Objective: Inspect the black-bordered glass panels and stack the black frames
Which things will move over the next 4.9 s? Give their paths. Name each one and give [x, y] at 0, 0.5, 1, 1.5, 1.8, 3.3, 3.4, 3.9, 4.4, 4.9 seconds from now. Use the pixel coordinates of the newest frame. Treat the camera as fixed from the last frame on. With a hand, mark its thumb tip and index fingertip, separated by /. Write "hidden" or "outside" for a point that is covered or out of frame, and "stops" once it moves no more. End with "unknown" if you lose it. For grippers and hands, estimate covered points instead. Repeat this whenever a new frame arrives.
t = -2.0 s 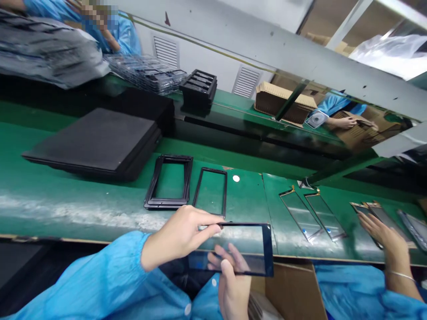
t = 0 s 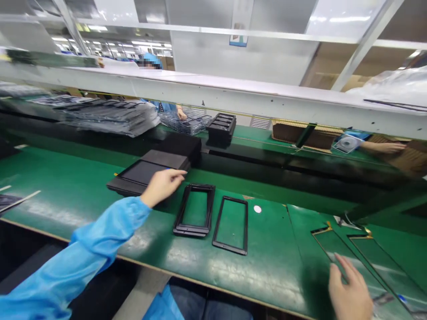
black-bordered glass panel: [348, 262] [314, 290] [290, 291] [255, 292] [252, 293] [248, 278] [247, 278] [248, 277] [247, 286] [245, 294]
thin black frame: [231, 224] [232, 222] [235, 222] [238, 277] [237, 273] [246, 279] [246, 278] [247, 278] [247, 289] [243, 297]
left hand: [179, 179]/[183, 175] [231, 200]/[229, 194] [236, 194]/[236, 191] [230, 238]/[236, 223] [230, 239]/[235, 222] [230, 244]/[232, 226] [230, 244]/[232, 226] [230, 243]/[232, 225] [233, 253]/[235, 238] [227, 258]/[230, 243]
right hand: [328, 263]/[329, 253] [310, 316]/[312, 294] unknown

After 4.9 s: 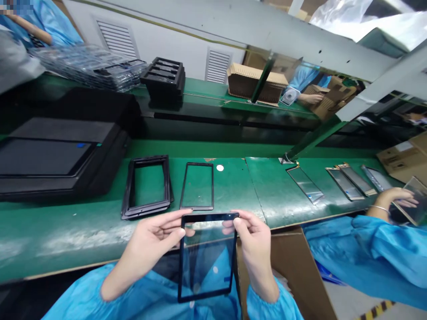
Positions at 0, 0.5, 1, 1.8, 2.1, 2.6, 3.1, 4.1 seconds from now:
black-bordered glass panel: [207, 256] [203, 258] [198, 243] [197, 255] [194, 257] [196, 252] [196, 255] [200, 241]
thin black frame: [207, 256] [203, 258] [198, 243] [197, 255] [194, 257] [196, 252] [196, 255] [200, 241]
left hand: [189, 227]/[191, 211] [196, 240]/[209, 218] [175, 218]/[173, 207] [198, 229]/[207, 230] [195, 231]/[204, 226] [195, 222]/[206, 216] [188, 226]/[196, 215] [175, 218]/[176, 199]
right hand: [234, 216]/[230, 214] [220, 226]/[215, 220] [243, 215]/[235, 231] [229, 230]/[227, 226] [228, 228]/[225, 224] [234, 216]/[223, 215] [230, 213]/[220, 224] [237, 220]/[235, 218]

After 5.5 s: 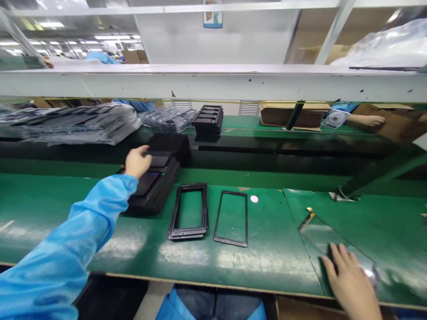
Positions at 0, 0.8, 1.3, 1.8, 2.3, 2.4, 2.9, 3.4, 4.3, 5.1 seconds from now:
black-bordered glass panel: [337, 249] [289, 283] [257, 285] [254, 283] [250, 278] [250, 278] [247, 277] [246, 281] [240, 301] [234, 276]
thin black frame: [232, 218] [240, 229] [234, 276] [235, 279] [246, 280] [246, 279] [245, 276] [245, 282] [240, 301] [235, 276]
right hand: [323, 257]/[326, 241] [302, 288]/[315, 267] [268, 277]/[276, 254] [265, 279]/[276, 255] [264, 278]/[275, 256] [264, 279]/[276, 256] [261, 279]/[273, 255] [270, 274]/[279, 249] [260, 260]/[257, 252] [287, 259]/[276, 274]

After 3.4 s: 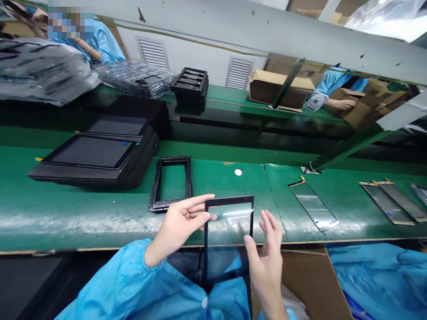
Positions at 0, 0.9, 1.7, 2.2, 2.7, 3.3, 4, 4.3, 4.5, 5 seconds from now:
black-bordered glass panel: [229, 240] [226, 255] [220, 236] [216, 244] [216, 245] [215, 249] [222, 252] [228, 254] [229, 240] [227, 244]
thin black frame: [229, 240] [222, 255] [217, 238] [215, 244] [215, 247] [213, 250] [218, 253] [225, 254] [228, 241] [226, 244]
left hand: [212, 213]/[213, 196] [213, 230]/[221, 211] [199, 211]/[194, 202] [212, 219]/[220, 208] [218, 223]/[222, 222] [218, 217]/[225, 217] [210, 218]/[214, 215] [222, 243]/[230, 218] [212, 221]/[214, 209] [211, 218]/[218, 201]
right hand: [250, 232]/[258, 212] [243, 221]/[240, 215] [266, 218]/[254, 232] [256, 229]/[252, 225] [256, 231]/[251, 227] [254, 218]/[240, 216] [255, 220]/[242, 234] [234, 225]/[230, 227] [271, 220]/[262, 213] [259, 226]/[256, 225]

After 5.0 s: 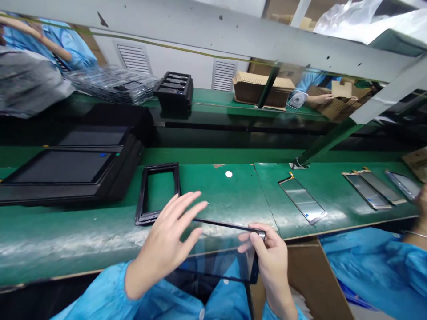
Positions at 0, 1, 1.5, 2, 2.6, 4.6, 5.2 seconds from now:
black-bordered glass panel: [217, 252] [92, 109] [105, 113] stops
thin black frame: [217, 252] [92, 109] [105, 113] stops
black-bordered glass panel: [302, 200] [302, 200] [302, 200] [293, 210] hidden [281, 203] [228, 241]
thin black frame: [158, 193] [158, 193] [158, 193] [155, 191] [156, 191] [208, 217] [209, 246]
left hand: [200, 227]/[206, 207] [80, 93]/[78, 95] [140, 144]/[139, 140] [149, 156]/[147, 156] [152, 169]/[149, 167] [197, 189]/[193, 182] [195, 215]/[199, 203]

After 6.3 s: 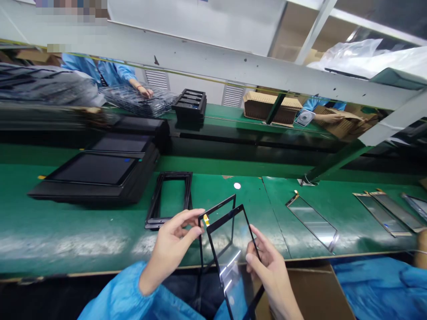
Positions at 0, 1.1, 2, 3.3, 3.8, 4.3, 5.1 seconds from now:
black-bordered glass panel: [237, 264] [232, 260] [227, 254] [220, 265] [216, 251] [219, 250] [218, 255]
thin black frame: [218, 244] [222, 257] [225, 254] [220, 265] [216, 251] [219, 250] [218, 255]
left hand: [200, 226]/[203, 212] [205, 232]/[206, 216] [206, 226]/[204, 211] [215, 246]/[222, 229] [199, 225]/[193, 217] [207, 227]/[209, 208] [214, 222]/[217, 219]
right hand: [247, 251]/[250, 226] [246, 251]/[251, 227] [238, 250]/[246, 228] [239, 233]/[230, 227] [259, 227]/[250, 237] [254, 234]/[251, 230] [259, 224]/[242, 227]

